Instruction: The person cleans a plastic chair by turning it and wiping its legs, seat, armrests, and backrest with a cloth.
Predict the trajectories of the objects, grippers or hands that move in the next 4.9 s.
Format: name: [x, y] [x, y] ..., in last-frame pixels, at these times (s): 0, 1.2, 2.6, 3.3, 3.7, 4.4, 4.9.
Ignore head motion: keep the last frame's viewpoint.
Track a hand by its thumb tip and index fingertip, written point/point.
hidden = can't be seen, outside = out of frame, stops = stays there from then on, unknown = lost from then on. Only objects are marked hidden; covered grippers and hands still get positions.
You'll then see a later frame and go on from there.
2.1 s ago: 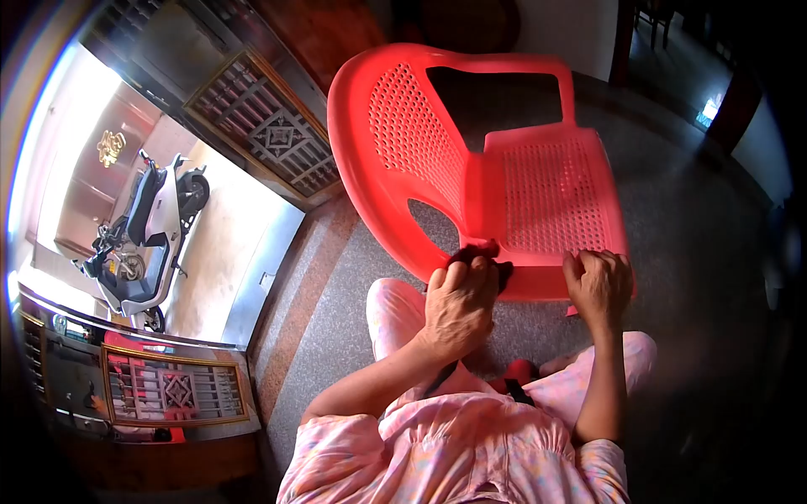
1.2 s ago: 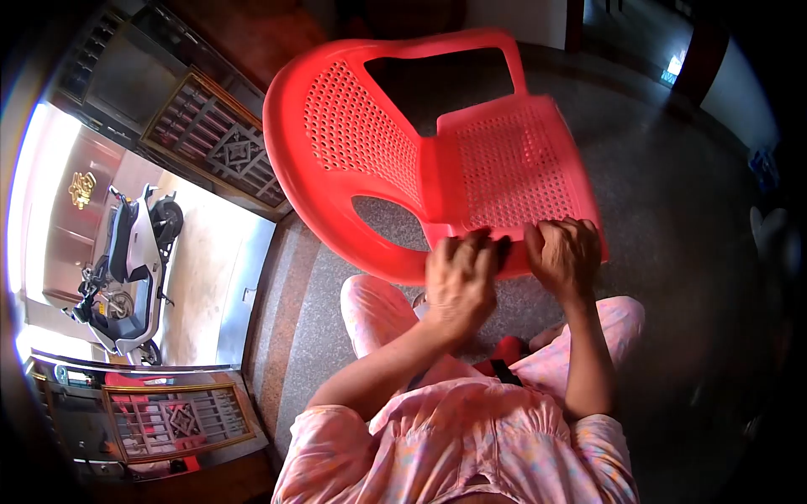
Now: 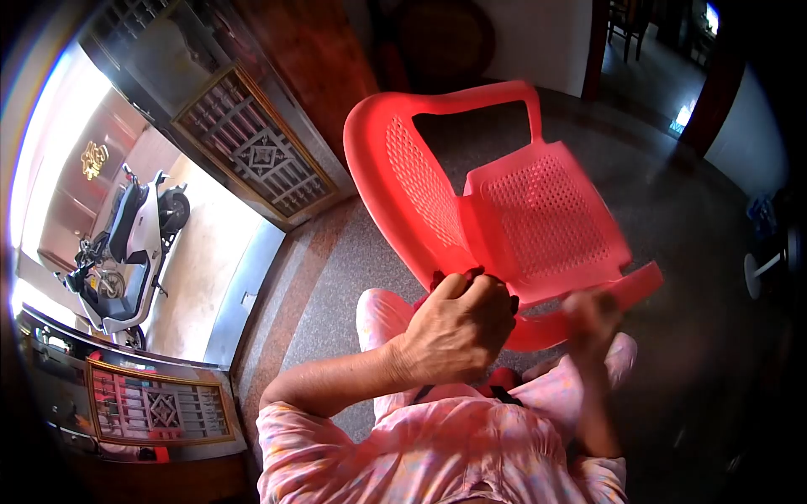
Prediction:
pink plastic chair: [485, 220] [503, 220] [530, 231] [563, 227] [539, 230] [545, 233] [526, 261]
dark red cloth: [485, 283] [486, 266] [423, 142] [543, 266] [418, 157] [463, 277] [546, 323]
left hand: [485, 338]/[498, 310] [472, 300]/[471, 275] [400, 123]/[407, 126] [528, 278]/[525, 270] [412, 153]/[426, 146] [452, 276]/[447, 275] [534, 345]/[546, 329]
right hand: [568, 308]/[569, 304] [540, 354]/[544, 321] [608, 344]/[600, 317] [662, 353]/[653, 322] [670, 355]/[661, 317] [723, 220]/[727, 222] [630, 356]/[638, 325]

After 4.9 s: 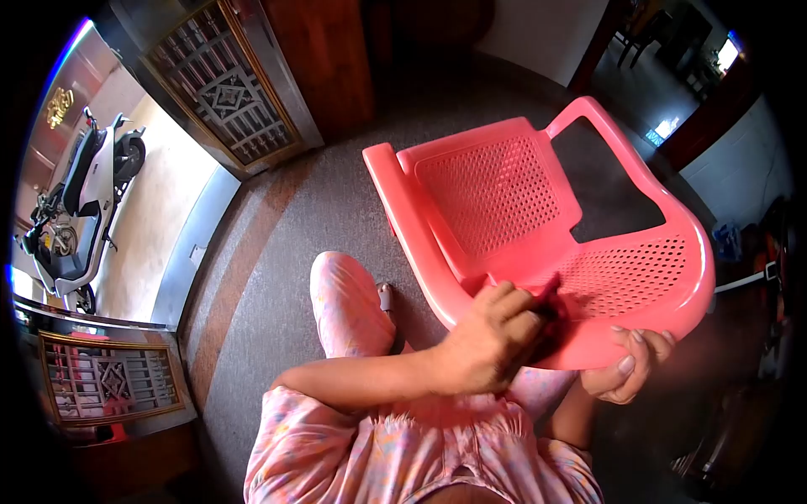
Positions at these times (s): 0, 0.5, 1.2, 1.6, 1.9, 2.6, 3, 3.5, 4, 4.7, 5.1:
pink plastic chair: [530, 246] [540, 253] [580, 250] [590, 233] [589, 233] [583, 220] [572, 208] [574, 221] [593, 215] [572, 216] [560, 211]
dark red cloth: [545, 315] [440, 219] [488, 324] [588, 293] [642, 303] [661, 258] [568, 254] [670, 214] [561, 248] [611, 217] [596, 216]
left hand: [529, 336]/[545, 322] [427, 227]/[432, 219] [482, 332]/[478, 323] [600, 267]/[593, 281] [625, 331]/[641, 310] [652, 295]/[662, 278] [565, 267]/[564, 264] [670, 258]/[688, 227] [566, 255]/[562, 234] [610, 208]/[612, 198] [593, 204]/[591, 206]
right hand: [626, 359]/[637, 331] [630, 371]/[635, 342] [691, 348]/[696, 327] [692, 339]/[698, 325] [697, 348]/[692, 338] [698, 354]/[699, 335] [700, 351]/[682, 345] [688, 367]/[685, 358] [673, 352]/[687, 338] [682, 357]/[676, 347] [693, 348]/[686, 341]

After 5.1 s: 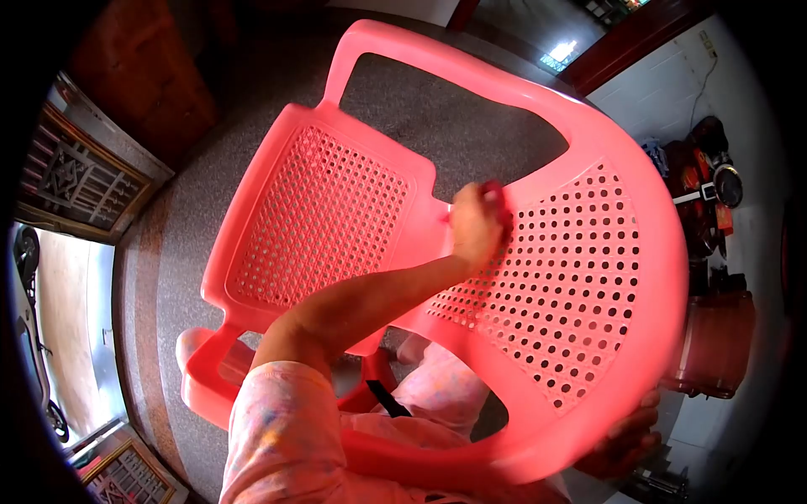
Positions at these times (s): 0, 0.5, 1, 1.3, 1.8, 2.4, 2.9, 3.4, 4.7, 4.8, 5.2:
pink plastic chair: [435, 239] [453, 270] [448, 289] [451, 309] [469, 317] [485, 320] [495, 297] [475, 342] [462, 375] [430, 372] [402, 359]
dark red cloth: [497, 208] [469, 209] [534, 285] [579, 355] [483, 322] [515, 282] [628, 192] [569, 403] [423, 407] [349, 444] [371, 459]
left hand: [490, 193]/[488, 193] [465, 201]/[461, 197] [535, 284]/[527, 287] [577, 353]/[580, 337] [480, 307]/[481, 307] [511, 268]/[502, 262] [627, 175]/[623, 159] [562, 389]/[556, 380] [418, 399]/[413, 337] [328, 433]/[343, 396] [353, 458]/[355, 449]
right hand: [641, 432]/[632, 426] [630, 441]/[632, 428] [637, 447]/[642, 435] [642, 448]/[654, 435] [642, 446]/[626, 443] [638, 440]/[638, 436] [638, 443]/[639, 435] [636, 439]/[648, 429] [640, 438]/[625, 433] [640, 438]/[624, 435] [645, 432]/[636, 422]

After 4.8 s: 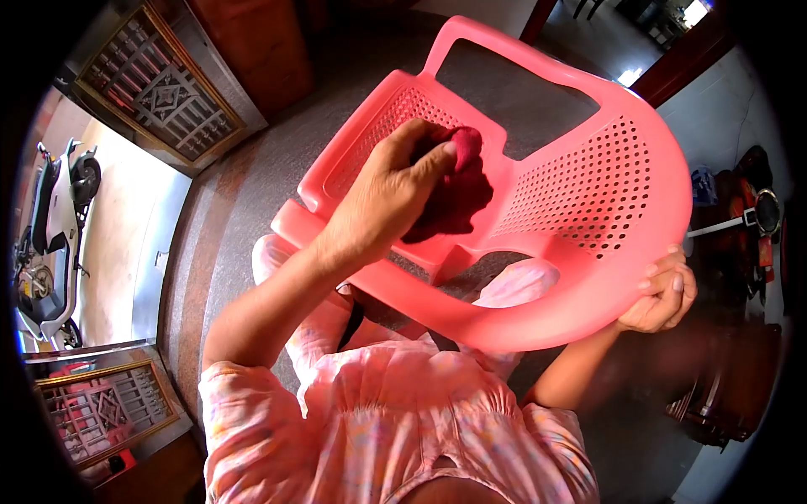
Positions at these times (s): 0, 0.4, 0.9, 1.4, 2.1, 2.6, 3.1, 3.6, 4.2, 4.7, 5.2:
pink plastic chair: [504, 202] [483, 201] [475, 196] [473, 194] [472, 197] [430, 212] [438, 200] [440, 194] [433, 186] [455, 181] [452, 164]
dark red cloth: [454, 186] [441, 294] [253, 229] [289, 233] [277, 223] [317, 229] [313, 231] [313, 232] [316, 176] [337, 134] [341, 116]
left hand: [454, 141]/[460, 145] [423, 296]/[431, 276] [223, 213]/[233, 216] [275, 221]/[287, 219] [262, 216]/[270, 206] [301, 220]/[309, 218] [301, 224]/[308, 222] [302, 222]/[304, 216] [300, 168]/[308, 171] [319, 116]/[323, 122] [320, 102]/[325, 106]
right hand: [677, 282]/[662, 278] [679, 279]/[669, 266] [678, 277]/[673, 259] [659, 281]/[670, 266] [652, 283]/[665, 267] [611, 321]/[646, 288] [479, 347]/[498, 328] [499, 314]/[495, 308] [573, 230]/[584, 212] [616, 200]/[644, 165] [529, 132]/[564, 104]

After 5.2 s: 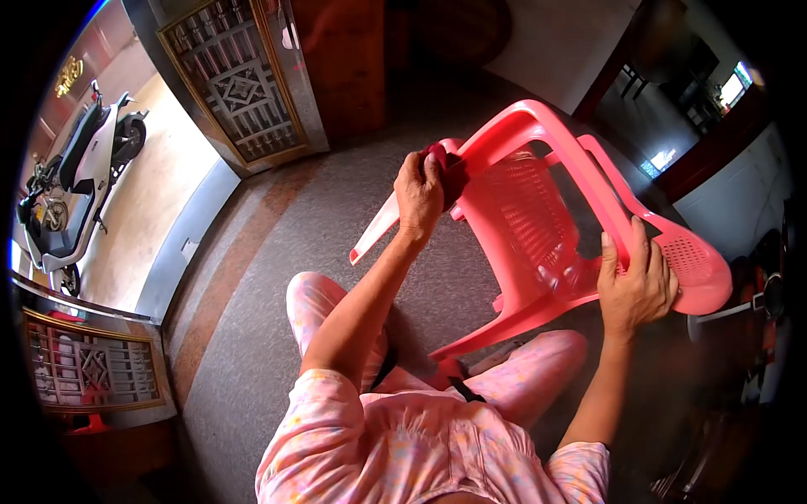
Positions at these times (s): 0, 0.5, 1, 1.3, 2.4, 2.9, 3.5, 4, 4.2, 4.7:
pink plastic chair: [549, 246] [543, 244] [542, 234] [542, 235] [553, 229] [579, 239] [588, 236] [583, 229] [579, 231] [577, 246]
dark red cloth: [446, 174] [474, 171] [399, 239] [397, 238] [399, 252] [512, 207] [538, 283] [539, 269] [538, 278] [562, 166]
left hand: [433, 155]/[432, 159] [472, 171]/[463, 146] [401, 237]/[394, 224] [399, 234]/[395, 226] [391, 242]/[385, 239] [512, 210]/[505, 184] [538, 295]/[555, 279] [536, 273]/[543, 254] [547, 297]/[557, 280] [554, 153]/[548, 117]
right hand: [611, 233]/[640, 216] [630, 233]/[649, 210] [656, 221]/[667, 200] [655, 223]/[667, 201] [642, 225]/[656, 205] [644, 226]/[660, 207] [638, 229]/[657, 208] [644, 233]/[666, 200] [643, 236]/[665, 202] [632, 242]/[655, 214]

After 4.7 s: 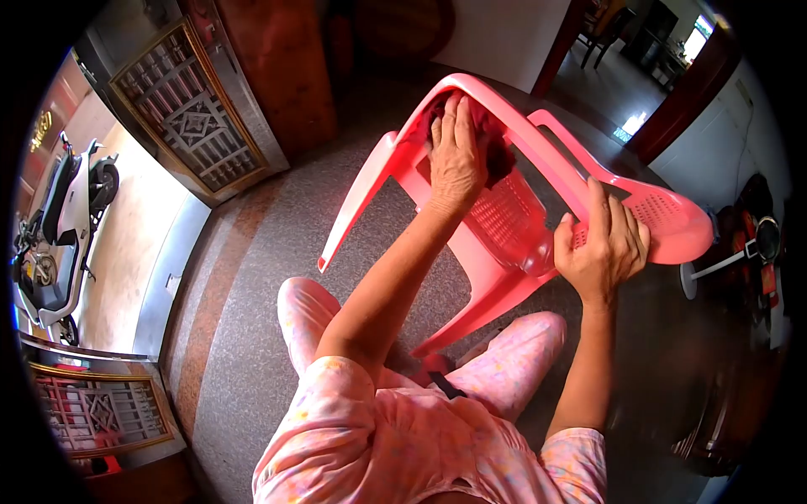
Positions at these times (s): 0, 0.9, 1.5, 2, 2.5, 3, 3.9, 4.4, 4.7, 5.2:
pink plastic chair: [511, 227] [507, 218] [500, 217] [491, 219] [495, 216] [495, 205] [527, 220] [558, 234] [546, 224] [547, 232]
dark red cloth: [489, 145] [452, 166] [427, 168] [469, 241] [433, 191] [470, 224] [489, 186] [554, 180] [579, 215] [501, 242]
left hand: [479, 133]/[463, 97] [442, 159]/[426, 144] [419, 170]/[413, 148] [461, 249]/[466, 227] [432, 195]/[430, 171] [487, 243]/[490, 228] [478, 168]/[472, 159] [549, 165]/[551, 143] [571, 218]/[585, 196] [495, 241]/[502, 226]
right hand: [577, 212]/[597, 175] [581, 202]/[601, 170] [576, 207]/[595, 171] [576, 210]/[596, 176] [573, 210]/[598, 168] [581, 209]/[602, 164] [682, 228]/[675, 223] stops

